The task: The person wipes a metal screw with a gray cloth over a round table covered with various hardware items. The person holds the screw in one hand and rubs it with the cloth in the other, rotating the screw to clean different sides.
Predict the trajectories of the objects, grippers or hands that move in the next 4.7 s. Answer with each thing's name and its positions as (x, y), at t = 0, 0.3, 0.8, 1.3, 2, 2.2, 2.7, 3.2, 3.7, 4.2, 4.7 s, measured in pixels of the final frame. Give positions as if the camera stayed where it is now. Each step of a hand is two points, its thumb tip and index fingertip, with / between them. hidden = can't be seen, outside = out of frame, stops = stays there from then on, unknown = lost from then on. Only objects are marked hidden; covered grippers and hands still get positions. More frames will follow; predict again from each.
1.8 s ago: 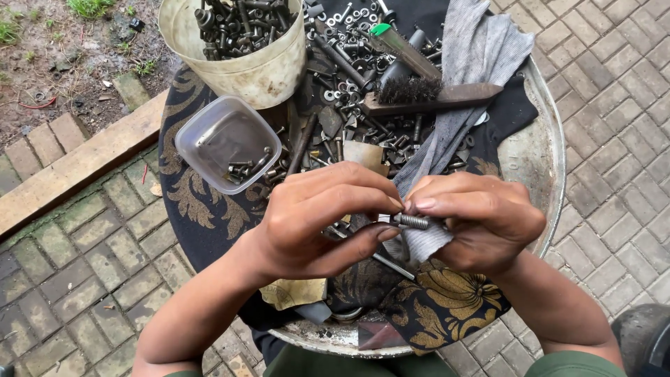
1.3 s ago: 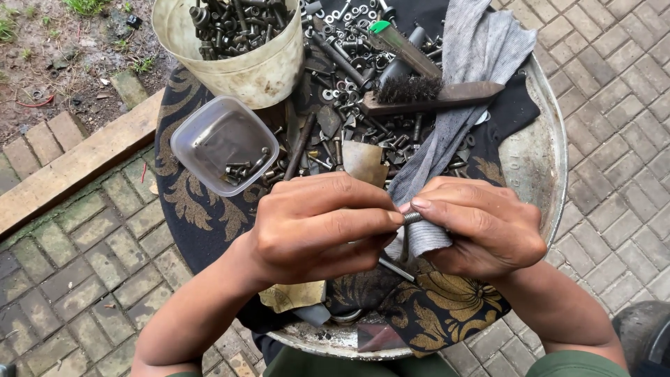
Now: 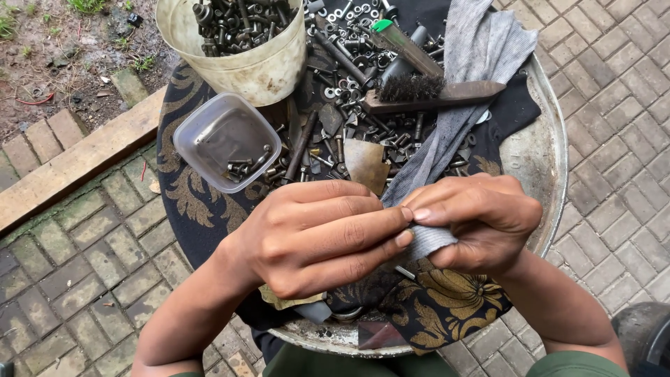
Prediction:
small metal screw: hidden (417, 237) (418, 243) (411, 244) (409, 240) (408, 242) (402, 234) (402, 227) (396, 229) (399, 228) hidden
left hand: (385, 253)/(405, 237) (386, 256)/(402, 240) (390, 252)/(405, 234) (409, 258)/(394, 233) (401, 249)/(379, 237) (402, 252)/(376, 241) (400, 243)/(381, 228) (394, 237)/(396, 215) (381, 223)/(392, 218) (381, 228)/(392, 218) (381, 227)/(396, 214)
right hand: (436, 260)/(421, 218) (432, 280)/(431, 236) (426, 287)/(432, 246) (424, 286)/(428, 244) (416, 283)/(426, 244) (411, 279)/(424, 243) (408, 268)/(421, 236) (420, 269)/(419, 230) (431, 252)/(427, 225) (420, 267)/(415, 223) (421, 258)/(424, 222)

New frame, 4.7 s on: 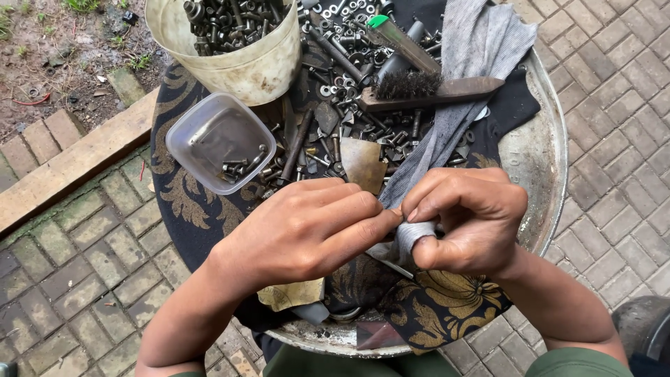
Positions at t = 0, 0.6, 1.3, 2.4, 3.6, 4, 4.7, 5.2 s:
left hand: (378, 229)/(393, 215) (376, 228)/(394, 214) (381, 234)/(382, 211) (372, 231)/(381, 209) (371, 233)/(385, 215) (371, 229)/(388, 214) (371, 227)/(385, 216) (372, 231)/(380, 219)
right hand: (419, 260)/(422, 222) (417, 255)/(428, 231) (415, 254)/(409, 213) (406, 244)/(400, 210) (420, 257)/(394, 215) (416, 263)/(398, 218) (410, 262)/(399, 221) (411, 239)/(402, 231)

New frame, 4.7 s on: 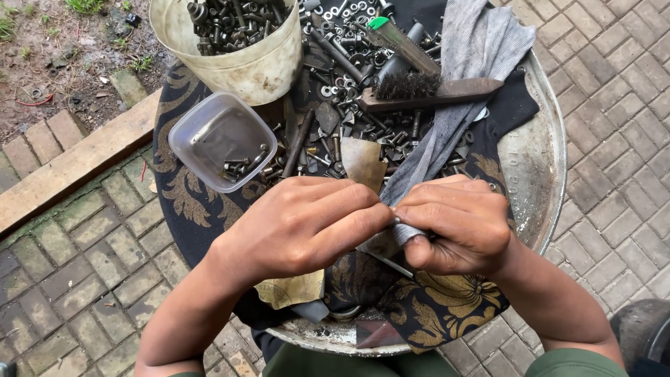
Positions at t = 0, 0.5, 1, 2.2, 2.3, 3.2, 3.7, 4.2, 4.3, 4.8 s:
small metal screw: hidden hidden hidden (406, 240) (405, 240) (403, 243) (401, 245) (400, 240) (398, 238) (391, 230)
left hand: (371, 224)/(385, 213) (372, 227)/(379, 216) (375, 223)/(382, 210) (384, 235)/(382, 227) (387, 238)/(380, 232) (374, 235)/(372, 231) (389, 242)/(375, 240) (383, 240)/(377, 238) (382, 240)/(378, 236) (376, 233)/(373, 222)
right hand: (409, 258)/(398, 218) (410, 235)/(402, 228) (413, 255)/(398, 221) (403, 261)/(396, 226) (404, 265)/(393, 231) (407, 247)/(396, 239) (401, 253)/(422, 252) (412, 256)/(420, 249) (408, 246)/(425, 250) (422, 250)/(409, 233)

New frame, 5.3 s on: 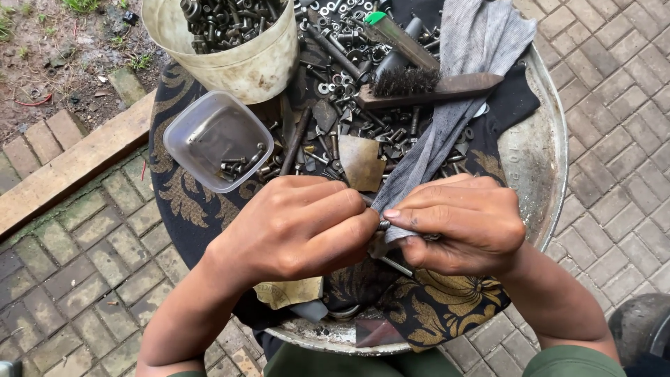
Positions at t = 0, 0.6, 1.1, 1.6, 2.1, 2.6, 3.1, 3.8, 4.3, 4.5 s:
left hand: (371, 235)/(366, 221) (365, 230)/(367, 223) (366, 238)/(376, 221) (367, 236)/(378, 221) (366, 240)/(380, 223) (366, 242)/(382, 226) (380, 243)/(381, 237) (366, 237)/(383, 211) (365, 247)/(369, 222) (365, 246)/(367, 223)
right hand: (400, 248)/(393, 217) (400, 239)/(395, 215) (396, 219)/(396, 217) (410, 253)/(408, 229) (396, 237)/(397, 219) (397, 230)/(399, 221) (399, 228)/(400, 220) (395, 224)/(402, 210) (395, 228)/(398, 213) (392, 226)/(395, 213)

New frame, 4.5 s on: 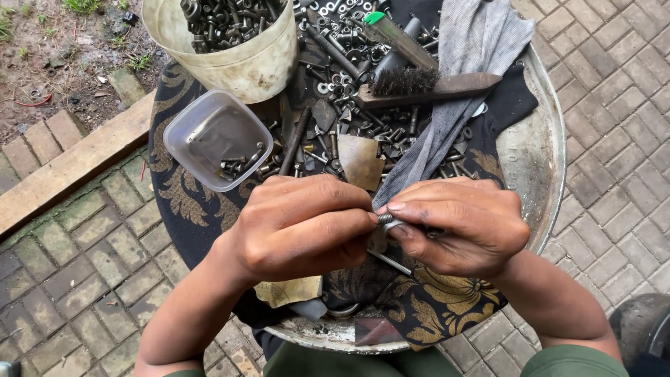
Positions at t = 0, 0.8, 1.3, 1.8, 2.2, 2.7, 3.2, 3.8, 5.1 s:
left hand: (365, 242)/(367, 219) (370, 237)/(373, 226) (366, 241)/(367, 223) (359, 239)/(366, 221) (358, 240)/(375, 222) (366, 243)/(374, 230) (358, 233)/(374, 214) (360, 236)/(373, 219) (358, 229)/(374, 213)
right hand: (392, 223)/(395, 210) (396, 209)/(398, 205) (396, 219)/(399, 212) (394, 216)/(392, 207) (398, 232)/(397, 206) (401, 206)/(401, 201) (402, 203)/(400, 189) (405, 229)/(414, 217) (406, 220)/(391, 198)

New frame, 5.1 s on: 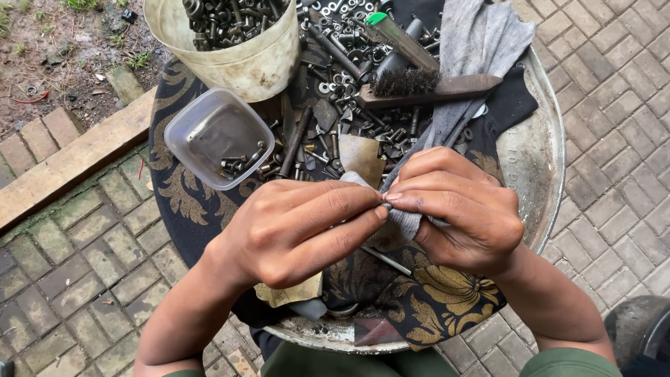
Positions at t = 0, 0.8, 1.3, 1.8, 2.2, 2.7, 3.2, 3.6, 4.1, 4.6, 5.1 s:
small metal screw: (386, 205) (387, 214) (385, 218) (383, 222) (380, 225) (390, 229) (399, 234) (397, 234) hidden hidden hidden
left hand: (361, 229)/(377, 213) (371, 241)/(378, 234) (376, 240)/(386, 230) (369, 235)/(377, 238) (371, 228)/(378, 237) (375, 231)/(391, 234) (378, 248)/(397, 239) (375, 255)/(393, 238) (377, 252)/(389, 242) (383, 235)/(388, 240) (379, 233)/(387, 233)
right hand: (409, 220)/(393, 198) (413, 232)/(394, 205) (407, 214)/(395, 201) (399, 226)/(398, 211) (415, 254)/(396, 218) (420, 265)/(402, 225) (427, 274)/(410, 232) (428, 271)/(405, 228) (419, 270)/(400, 230) (394, 229)/(401, 222) (425, 206)/(414, 200)

